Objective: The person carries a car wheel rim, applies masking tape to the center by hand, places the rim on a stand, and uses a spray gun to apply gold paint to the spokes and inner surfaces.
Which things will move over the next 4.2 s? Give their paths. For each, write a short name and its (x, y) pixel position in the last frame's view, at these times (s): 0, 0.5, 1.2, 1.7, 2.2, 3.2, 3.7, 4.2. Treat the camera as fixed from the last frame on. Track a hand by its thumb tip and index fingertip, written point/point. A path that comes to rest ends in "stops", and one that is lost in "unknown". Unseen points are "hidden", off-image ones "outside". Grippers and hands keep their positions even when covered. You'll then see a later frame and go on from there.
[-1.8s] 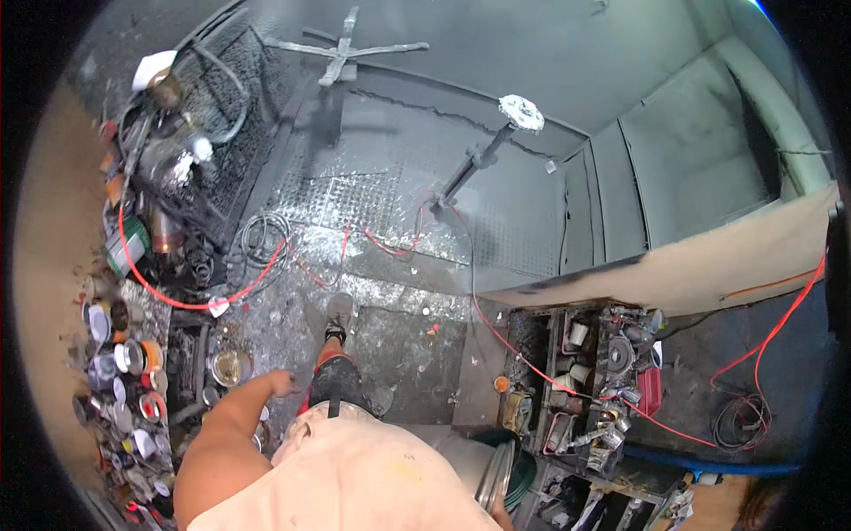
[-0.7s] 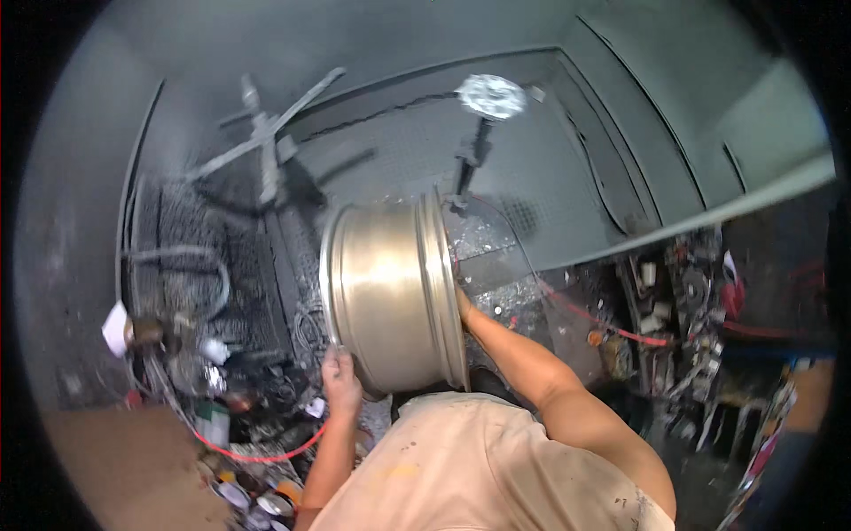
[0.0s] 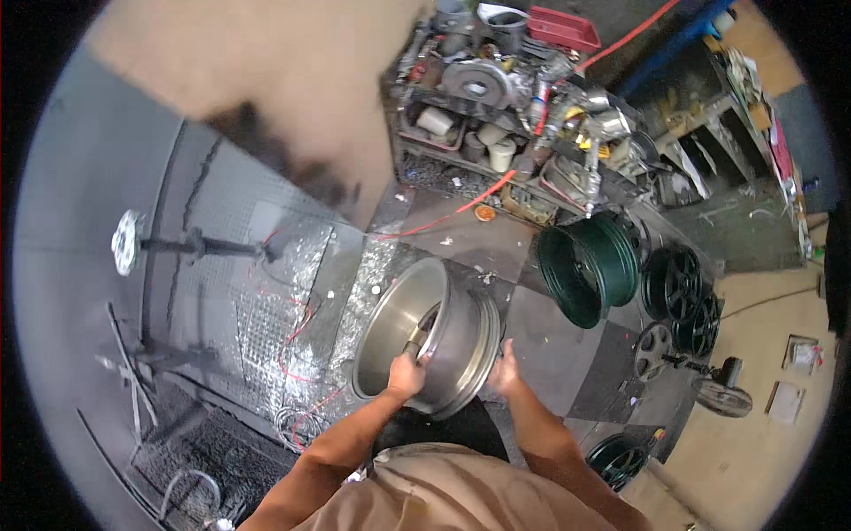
metal car wheel rim: (427, 339) (444, 305) (451, 273) stops
yellow masking tape roll: hidden (495, 58) (495, 58) (495, 58) (493, 59) (490, 60) (487, 34) (461, 118)
silver spray gun with metal cup: (545, 88) (545, 88) (545, 88) (545, 88) (545, 88) (552, 65) (533, 72) (538, 75)
left hand: (426, 354)/(416, 353) (432, 309)/(417, 307) (372, 390)/(362, 381) (375, 381)/(369, 377) (386, 374)/(382, 374) (499, 83)/(496, 81) (487, 59)/(490, 52) (481, 186)/(481, 160)
right hand: (510, 337)/(477, 346) (491, 312)/(474, 316) (486, 315)/(492, 312) (502, 313)/(514, 308) (509, 74)/(509, 81) (542, 72)/(547, 60) (508, 69)/(509, 60) (501, 80)/(500, 77)

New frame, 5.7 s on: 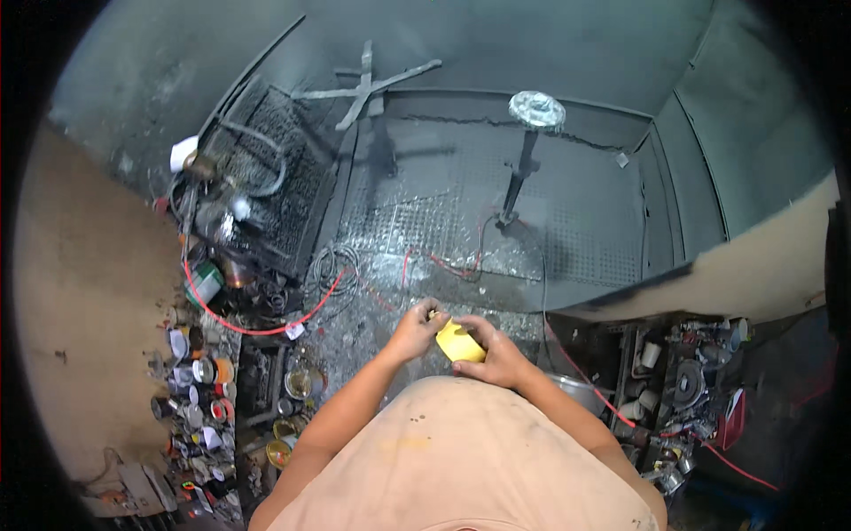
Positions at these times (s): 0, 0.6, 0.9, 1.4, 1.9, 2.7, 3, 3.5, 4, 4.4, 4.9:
yellow masking tape roll: (461, 345) (532, 252) (552, 202) (572, 169) (557, 151) (582, 162) (562, 156) (581, 152) (568, 150) (565, 147) (594, 146)
left hand: (449, 317)/(444, 319) (465, 164)/(458, 165) (489, 123)/(488, 126) (512, 108)/(514, 110) (518, 143)/(507, 115) (516, 128)/(503, 104) (524, 143)/(515, 109) (515, 119)/(514, 98) (532, 155)/(518, 109) (529, 157)/(521, 111) (527, 148)/(521, 108)
right hand: (455, 366)/(459, 322) (523, 261)/(522, 249) (539, 211)/(536, 202) (549, 174)/(550, 170) (536, 155)/(535, 156) (559, 168)/(560, 167) (542, 162)/(540, 164) (562, 158)/(563, 162) (544, 157)/(544, 156) (542, 149)/(545, 154) (591, 137)/(588, 142)

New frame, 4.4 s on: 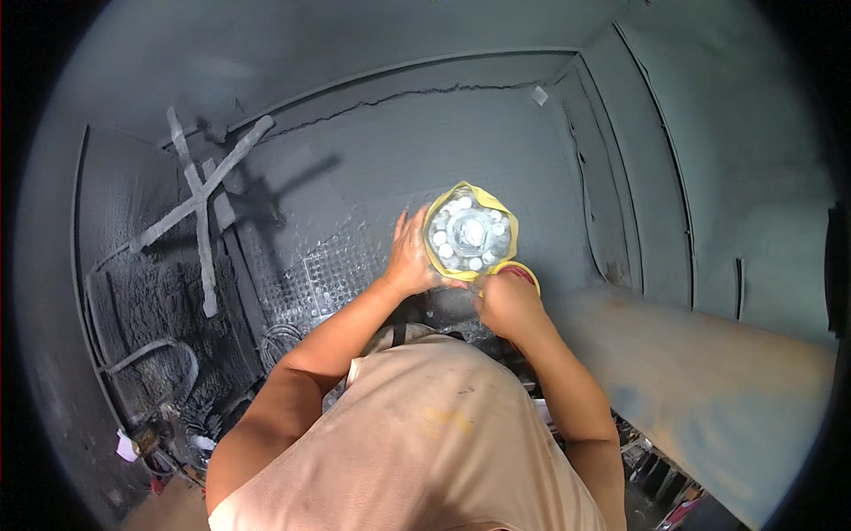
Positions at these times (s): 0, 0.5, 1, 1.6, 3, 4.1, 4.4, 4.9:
yellow masking tape roll: (513, 280) (549, 240) (539, 237) (542, 213) (454, 321) (444, 339) (494, 333) (481, 340)
left hand: (461, 290)/(427, 205) (457, 292)/(425, 199) (441, 286)/(418, 189) (465, 289)/(430, 206) (424, 222)/(416, 219) (460, 268)/(438, 180) (459, 283)/(431, 215) (456, 309)/(457, 291)
right hand: (481, 300)/(485, 297) (545, 231)/(536, 224) (525, 221)/(522, 216) (513, 203)/(521, 194) (438, 329)/(438, 310) (435, 345)/(428, 328) (488, 363)/(477, 336) (490, 366)/(469, 353)

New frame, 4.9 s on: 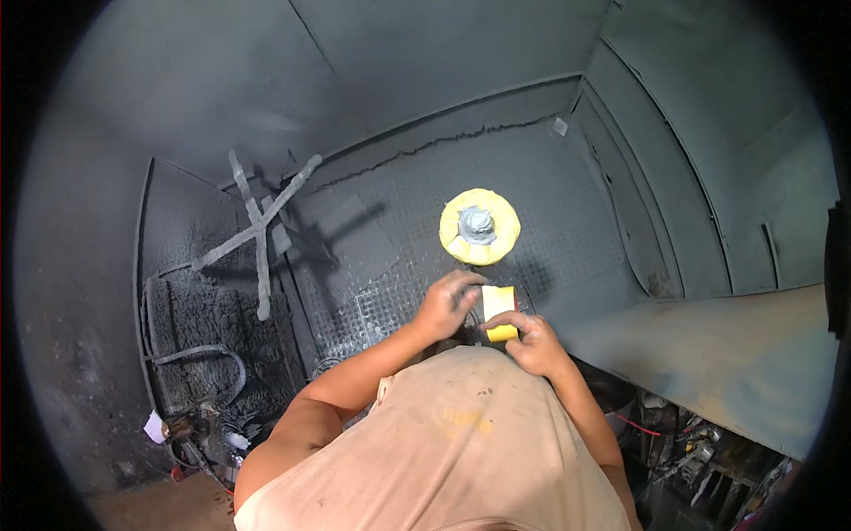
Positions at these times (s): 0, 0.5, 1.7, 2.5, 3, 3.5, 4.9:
yellow masking tape roll: (500, 315) (478, 316) (461, 322) (501, 312) (490, 304) (492, 297) (503, 328)
left hand: (479, 294)/(480, 278) (456, 258)/(451, 258) (483, 258)/(456, 190) (475, 246)/(462, 245) (492, 259)/(493, 241) (489, 259)/(484, 244) (487, 269)/(479, 264)
right hand: (512, 341)/(489, 327) (477, 328)/(467, 307) (466, 329)/(462, 318) (497, 317)/(499, 304) (491, 307)/(488, 291) (485, 321)/(480, 308) (502, 342)/(498, 324)

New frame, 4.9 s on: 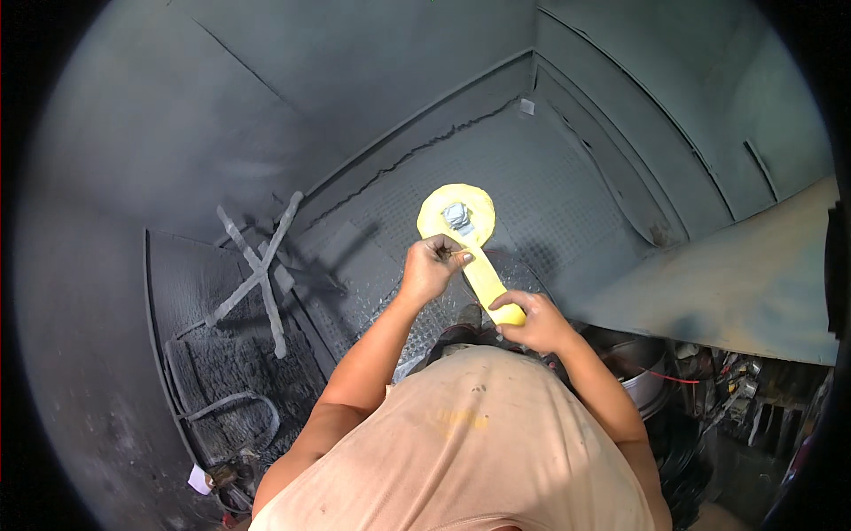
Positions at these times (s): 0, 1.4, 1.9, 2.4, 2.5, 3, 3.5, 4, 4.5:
metal car wheel rim: (636, 378) (636, 378) (636, 378) (636, 378) (636, 378) (636, 378) (617, 384) (504, 399) (374, 389)
yellow masking tape roll: (508, 313) (578, 368) (734, 285) stops
left hand: (473, 259)/(466, 256) (473, 309)/(476, 301) (516, 311)/(530, 300) (465, 336)/(470, 328) (462, 342)/(465, 332) (426, 425)/(420, 413) (433, 475)/(429, 468) (431, 451)/(437, 451) (380, 413)/(403, 403)
right hand: (504, 325)/(496, 309) (584, 362)/(582, 366) (668, 353)/(672, 360) (538, 456)/(536, 458) (568, 447)/(568, 449) (637, 413)/(635, 417) (615, 405)/(615, 406) (535, 414)/(536, 409) (458, 416)/(443, 382)

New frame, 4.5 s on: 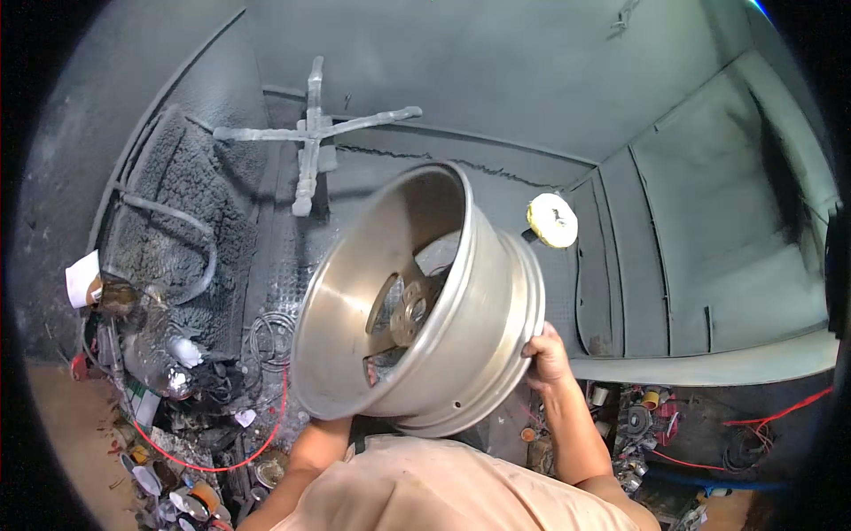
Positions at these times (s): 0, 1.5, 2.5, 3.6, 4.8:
metal car wheel rim: (419, 300) (555, 224) (569, 223) stops
spray gun with gold paint cup: (110, 309) (110, 309) (110, 309) (157, 333) (327, 379)
white paper paint strainer: (85, 280) (85, 280) (85, 280) (144, 282) (321, 422)
red air hose: (213, 469) (213, 469) (213, 469) (291, 496) (359, 492)
left hand: (339, 344)/(365, 347) (435, 217)/(443, 225) (142, 385)/(125, 392) (166, 390)/(152, 400) (332, 451)/(313, 440)
right hand: (528, 349)/(513, 318) (585, 330)/(576, 328) (460, 334)/(463, 340) (404, 369)/(410, 358) (329, 415)/(313, 397)

